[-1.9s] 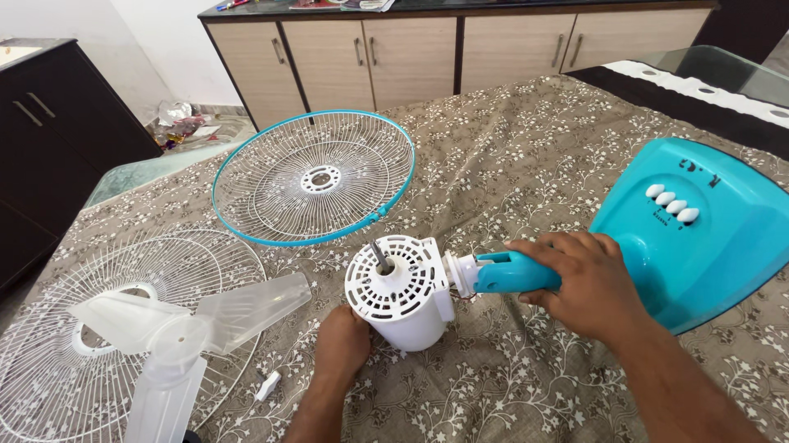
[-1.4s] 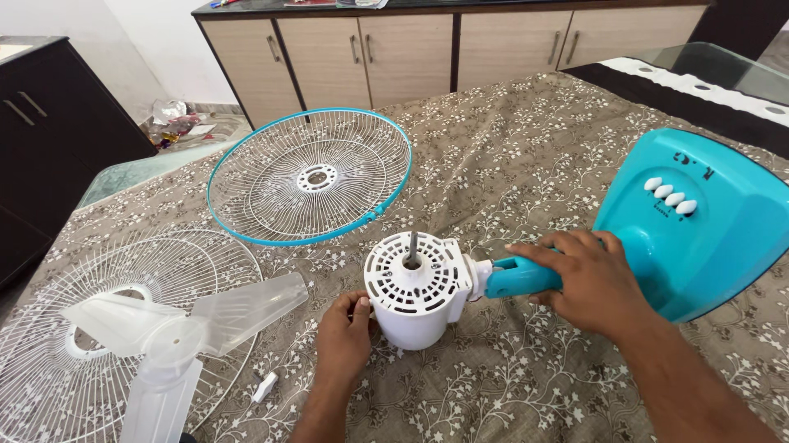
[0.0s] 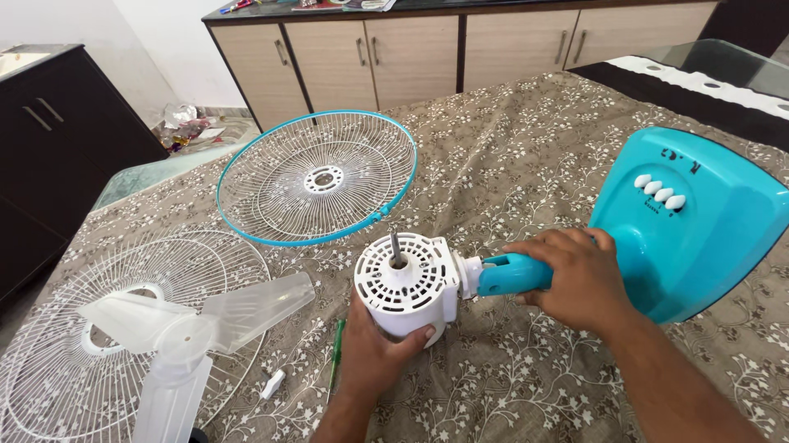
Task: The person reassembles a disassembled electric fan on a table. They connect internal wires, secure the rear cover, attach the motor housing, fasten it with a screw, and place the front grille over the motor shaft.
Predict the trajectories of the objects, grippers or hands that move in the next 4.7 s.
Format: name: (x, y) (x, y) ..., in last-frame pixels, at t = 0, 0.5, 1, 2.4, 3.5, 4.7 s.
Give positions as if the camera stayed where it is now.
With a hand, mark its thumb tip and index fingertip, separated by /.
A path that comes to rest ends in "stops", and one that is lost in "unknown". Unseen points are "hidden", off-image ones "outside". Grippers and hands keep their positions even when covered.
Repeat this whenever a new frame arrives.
teal fan stand with white motor: (573, 266) (576, 270) (589, 288) (577, 275) (569, 269) (571, 265)
white wing screw: (272, 384) (272, 384) (272, 384) (272, 384) (274, 382) (528, 266)
left hand: (430, 330)/(381, 277) (439, 342)/(376, 271) (438, 360)/(385, 305) (385, 332)/(369, 310) (273, 396)/(276, 363) (527, 338)/(518, 316)
right hand: (521, 306)/(506, 247) (521, 303)/(509, 248) (539, 320)/(528, 270) (530, 308)/(524, 290) (526, 306)/(525, 284) (516, 275)/(522, 254)

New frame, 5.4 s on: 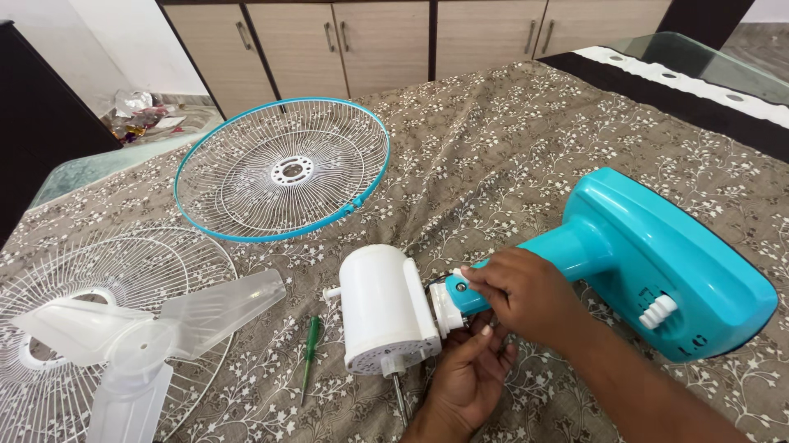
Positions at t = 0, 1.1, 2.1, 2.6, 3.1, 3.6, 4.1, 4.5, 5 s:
white wing screw: (464, 273) (472, 277) (469, 276) (484, 286) (444, 436) (263, 408) (261, 405) stops
green screwdriver: (309, 352) (309, 352) (309, 352) (309, 352) (309, 352) (309, 352) (309, 352) (306, 357) (487, 349)
left hand: (484, 329)/(482, 304) (487, 331)/(486, 306) (482, 330)/(488, 310) (500, 341)/(494, 315) outside/(469, 424) (265, 431)/(264, 401) (294, 409)/(282, 378) (293, 384)/(286, 390) (447, 358)/(437, 348)
right hand: (473, 287)/(466, 272) (454, 285)/(456, 262) (459, 283)/(484, 281) (487, 284)/(492, 284) outside/(455, 435) (426, 429)/(434, 410) (432, 436)/(435, 417) (443, 431)/(449, 414) (481, 353)/(465, 349)

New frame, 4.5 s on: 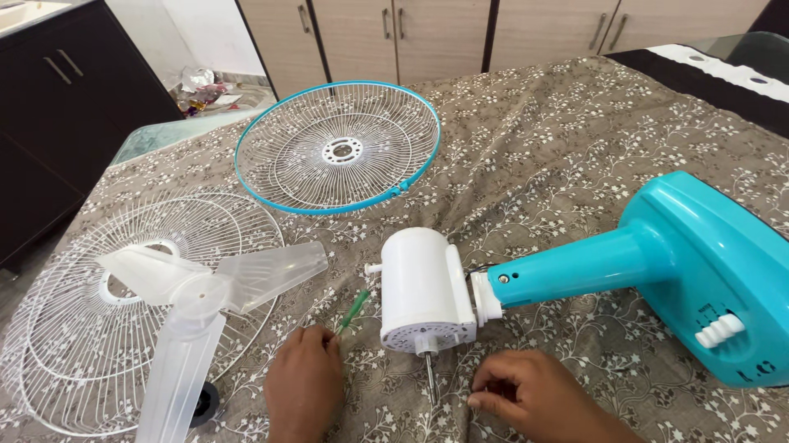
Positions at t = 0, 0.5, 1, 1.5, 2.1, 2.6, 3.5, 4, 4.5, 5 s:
teal fan stand with white motor: (587, 263) (587, 263) (584, 261) (594, 255) (591, 255) (593, 251) (590, 248) (583, 245) (588, 251) (588, 251)
green screwdriver: (346, 319) (528, 331) (608, 279) (599, 298) (551, 296) (538, 265) (537, 258) (594, 264) (520, 323) (291, 315)
left hand: (334, 339)/(327, 344) (489, 332)/(479, 322) (512, 318)/(503, 255) (509, 312)/(498, 271) (505, 312)/(496, 269) (505, 318)/(501, 274) (505, 312)/(498, 278) (517, 308)/(523, 237) (500, 363)/(497, 340) (305, 343)/(295, 332)
right hand: (473, 403)/(480, 390) (521, 335)/(504, 329) (611, 276)/(590, 273) (600, 298)/(587, 293) (529, 299)/(537, 293) (512, 279)/(526, 273) (507, 273)/(518, 269) (578, 271)/(572, 268) (515, 332)/(515, 309) (468, 382)/(473, 366)

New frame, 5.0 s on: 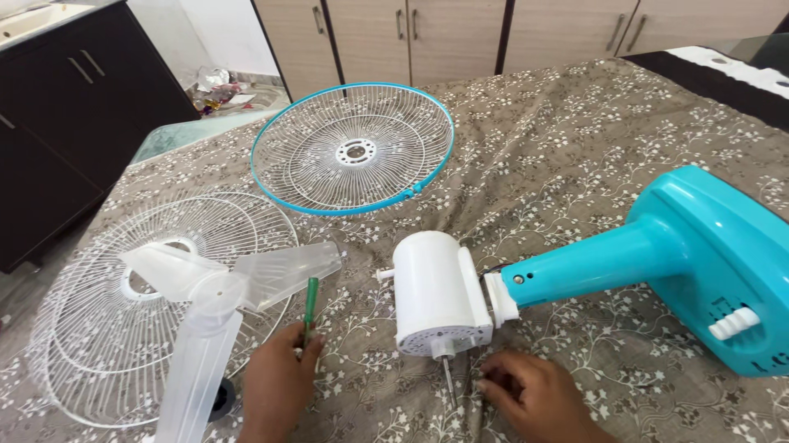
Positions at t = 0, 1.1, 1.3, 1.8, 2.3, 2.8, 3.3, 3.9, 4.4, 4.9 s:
white wing screw: hidden (434, 401) (512, 403) (555, 261) (535, 269) (535, 267) (534, 267) (531, 268) (530, 263) (535, 271)
green screwdriver: (308, 314) (336, 323) stops
left hand: (320, 342)/(310, 331) (439, 416)/(427, 362) (510, 404)/(495, 351) (516, 326)/(504, 260) (516, 325)/(503, 268) stops
right hand: (481, 386)/(486, 370) (495, 410)/(489, 373) (514, 416)/(499, 392) (563, 268)/(555, 249) (526, 276)/(535, 263) (532, 283)/(517, 273) (560, 244)/(546, 213) (536, 253)/(546, 249) (519, 266)/(539, 262) (541, 278)/(520, 257)

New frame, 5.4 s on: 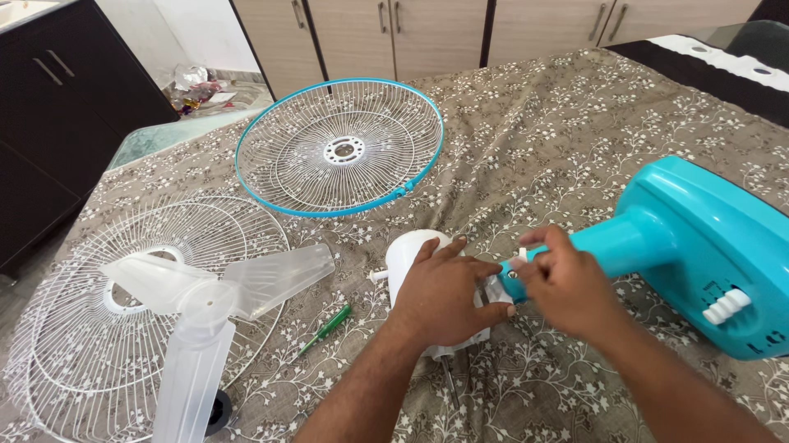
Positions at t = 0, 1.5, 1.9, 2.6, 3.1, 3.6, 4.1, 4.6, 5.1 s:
left hand: (508, 316)/(495, 270) (505, 315)/(492, 262) (507, 317)/(493, 263) (507, 317)/(493, 263) (497, 291)/(490, 257) (394, 325)/(391, 319) (399, 352)/(394, 343) stops
right hand: (515, 265)/(524, 245) (524, 304)/(504, 244) (544, 292)/(511, 227) (549, 287)/(510, 230) (535, 298)/(504, 249) (526, 279)/(530, 262) (532, 277)/(531, 259) (531, 256)/(537, 249) (522, 267)/(529, 257)

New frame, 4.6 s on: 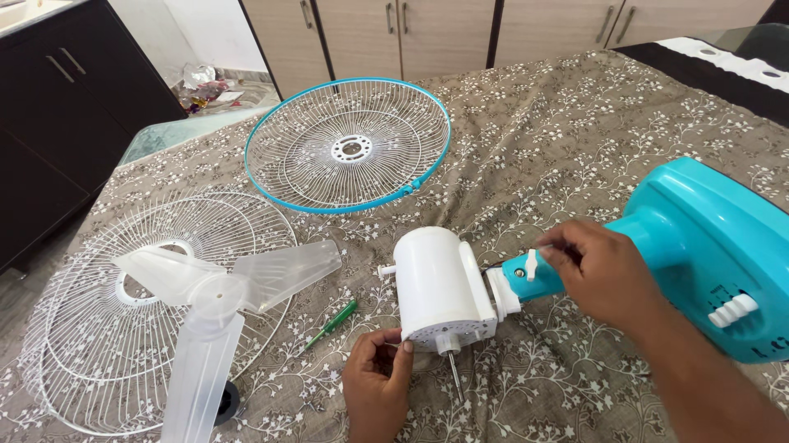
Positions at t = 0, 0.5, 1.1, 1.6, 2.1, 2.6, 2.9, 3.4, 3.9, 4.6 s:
translucent three-blade fan propeller: (219, 295) (219, 295) (219, 295) (219, 295) (219, 295) (219, 295) (219, 295) (219, 295) (210, 276) (251, 249)
left hand: (407, 344)/(402, 336) (407, 339)/(403, 334) (408, 336)/(403, 330) (408, 335)/(405, 330) (407, 334)/(402, 330) (408, 333)/(403, 329) (396, 344)/(386, 331) (243, 394)/(184, 367) (232, 391)/(160, 369) (270, 368)/(214, 338)
right hand: (536, 249)/(542, 242) (528, 259)/(534, 250) (526, 253)/(529, 239) (519, 267)/(529, 246) (518, 263)/(528, 251) (528, 268)/(557, 290) (471, 352)/(497, 358) outside/(426, 435) (420, 430)/(424, 425) (475, 341)/(489, 353)

